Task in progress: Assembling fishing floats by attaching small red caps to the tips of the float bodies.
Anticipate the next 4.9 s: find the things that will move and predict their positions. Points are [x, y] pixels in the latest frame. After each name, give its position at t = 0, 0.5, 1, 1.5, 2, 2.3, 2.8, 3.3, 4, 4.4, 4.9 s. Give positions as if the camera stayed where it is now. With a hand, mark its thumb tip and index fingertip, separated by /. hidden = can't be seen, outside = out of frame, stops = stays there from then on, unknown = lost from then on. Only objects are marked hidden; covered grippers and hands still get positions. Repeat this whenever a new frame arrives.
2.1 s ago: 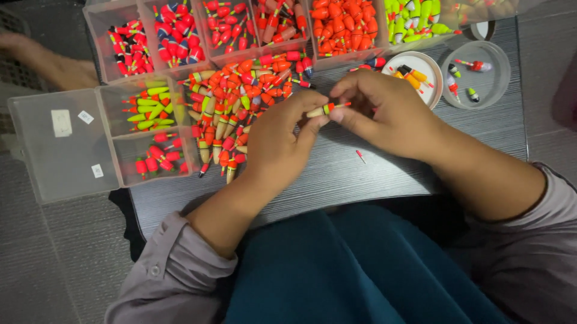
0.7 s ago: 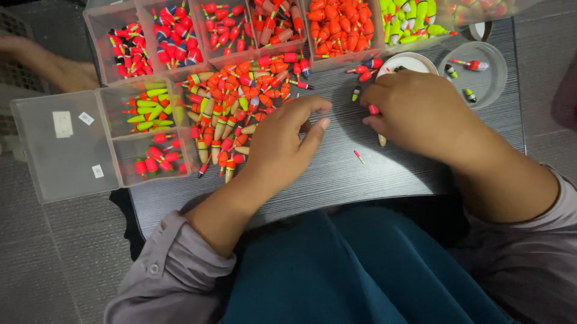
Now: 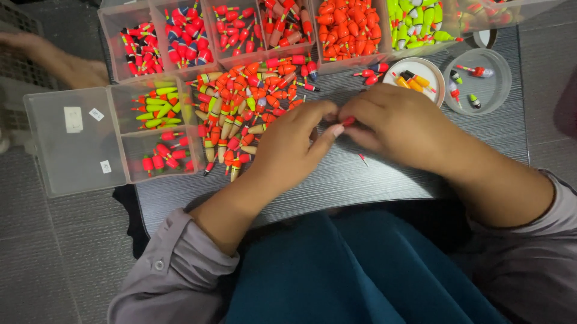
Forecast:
red float with green base: [348, 121] [334, 113] [332, 109] [331, 108] [330, 107] [330, 108] [330, 107] [331, 108] hidden hidden hidden
small lime and black float: [361, 98] [361, 98] [361, 98] [361, 98] [361, 98] [361, 98] [361, 98] [361, 98] [361, 98] [359, 99] [456, 66]
left hand: [337, 132]/[335, 112] [323, 116]/[324, 113] [320, 113]/[321, 111] [320, 114]/[322, 110] [320, 112]/[320, 109] [320, 114]/[322, 109] [318, 112]/[320, 107] [318, 114]/[321, 109] [122, 151]/[123, 140] [204, 95]/[187, 73] [257, 114]/[245, 88]
right hand: [352, 133]/[348, 117] [329, 118]/[333, 106] [335, 112]/[335, 99] [333, 112]/[336, 98] [332, 114]/[333, 93] [332, 111]/[337, 99] [333, 116]/[336, 94] [335, 112]/[338, 98] [389, 89]/[386, 78] [371, 102]/[364, 88] [470, 75]/[475, 64]

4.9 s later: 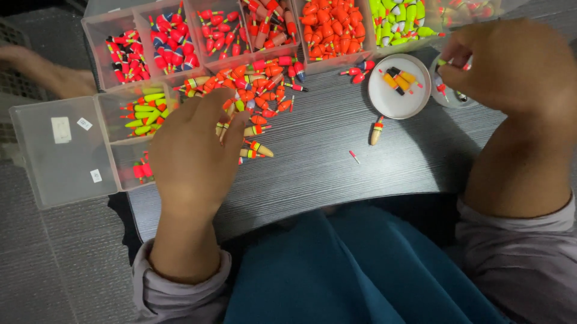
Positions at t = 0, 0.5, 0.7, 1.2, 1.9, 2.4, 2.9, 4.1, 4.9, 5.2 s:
small lime and black float: [443, 63] [462, 89] [470, 100] stops
round red float: [358, 79] [358, 79] [358, 79] [342, 95] [315, 123] [315, 122] [316, 122] [305, 110] hidden hidden
left hand: [243, 119]/[229, 94] [255, 117]/[245, 94] [270, 124]/[262, 101] [313, 148]/[316, 124] [304, 128]/[307, 127] [303, 128]/[305, 127] [304, 128]/[304, 124] [294, 114]/[295, 113] [223, 62]/[224, 64] [217, 59]/[208, 32]
right hand: [457, 71]/[461, 60] [418, 73]/[421, 55] [369, 95]/[362, 71] [349, 104]/[344, 90] [314, 128]/[316, 119] [314, 126]/[313, 114] [313, 127]/[315, 113] [311, 115]/[311, 103] [309, 98]/[306, 82] [303, 100]/[303, 79]

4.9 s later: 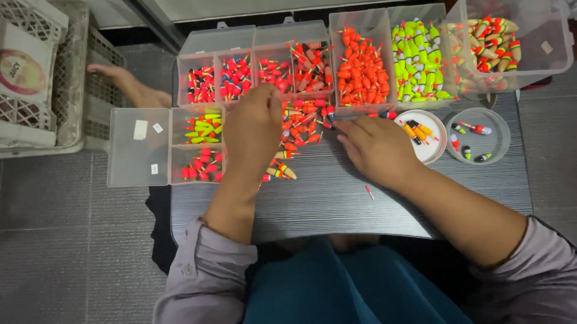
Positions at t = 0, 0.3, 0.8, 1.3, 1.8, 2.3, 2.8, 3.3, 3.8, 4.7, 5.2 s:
slim red and black float: [328, 125] [328, 125] [333, 132] [339, 136] stops
left hand: [277, 100]/[278, 102] [273, 98]/[271, 79] [324, 140]/[327, 127] [328, 143]/[331, 139] [328, 141]/[336, 131] stops
right hand: [339, 136]/[338, 123] [334, 138]/[336, 122] [342, 136]/[342, 125] [347, 138]/[345, 130] [345, 139]/[347, 126] [347, 138]/[348, 128] [345, 140]/[349, 130] [348, 139]/[348, 125] [347, 138]/[348, 127] stops

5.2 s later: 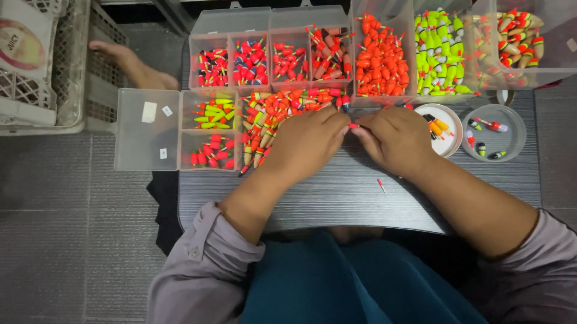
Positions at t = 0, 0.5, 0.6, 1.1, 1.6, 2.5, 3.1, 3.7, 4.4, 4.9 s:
slim red and black float: [353, 126] [293, 86] hidden hidden hidden hidden hidden hidden hidden hidden
orange float: hidden [334, 137] [334, 137] [343, 134] [353, 131] stops
left hand: [341, 131]/[344, 122] [287, 94]/[289, 86] [255, 80]/[258, 77] [206, 69]/[197, 49] [345, 135]/[345, 130] stops
right hand: [357, 130]/[359, 122] [345, 140]/[346, 132] [336, 151]/[333, 141] [347, 151]/[333, 138] [357, 136]/[358, 129] [354, 134]/[359, 122] [353, 136]/[357, 120] [356, 137]/[359, 128] stops

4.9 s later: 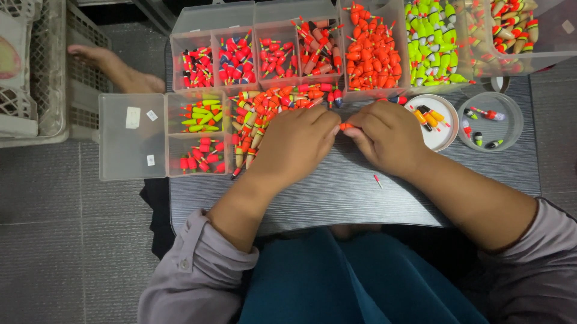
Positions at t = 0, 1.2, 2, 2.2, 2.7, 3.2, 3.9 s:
red and navy float: [400, 100] [397, 105] [346, 138] [328, 117] [308, 101] [333, 128] [350, 140]
small red tip cap: hidden hidden hidden [330, 130] [325, 141] [347, 135] [361, 141]
left hand: [334, 130]/[334, 124] [332, 126]/[337, 94] [341, 140]/[338, 130] [325, 128]/[323, 116] [310, 111]/[309, 95] [334, 140]/[335, 123] [347, 151]/[352, 136]
right hand: [348, 129]/[350, 122] [398, 122]/[406, 106] [344, 141]/[345, 134] [359, 133]/[359, 123] [334, 147]/[328, 136] [355, 137]/[344, 116] [366, 147]/[367, 139]

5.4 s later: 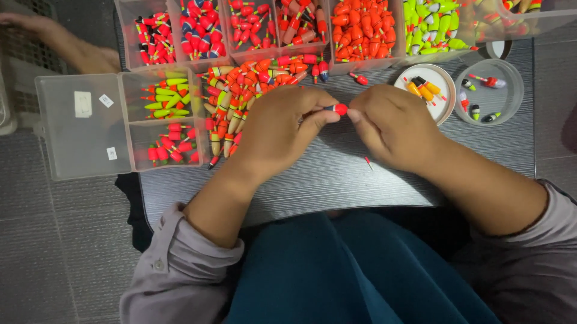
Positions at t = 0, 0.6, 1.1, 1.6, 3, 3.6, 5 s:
red and navy float: [338, 109] [338, 110] [338, 106] [339, 106] [279, 64] hidden hidden
tan float with yellow band: [279, 147] [279, 147] [279, 147] [279, 147] [279, 147] [279, 147] [342, 105]
left hand: [337, 115]/[333, 104] [339, 117]/[339, 106] [341, 120]/[342, 99] [335, 112]/[337, 93] [275, 77]/[273, 55] [272, 140]/[282, 133] [319, 108]/[322, 106]
right hand: [353, 113]/[346, 112] [353, 111]/[349, 113] [356, 106]/[348, 111] [354, 105]/[349, 110] [350, 105]/[339, 97] [336, 125]/[332, 116] [340, 112]/[348, 85]

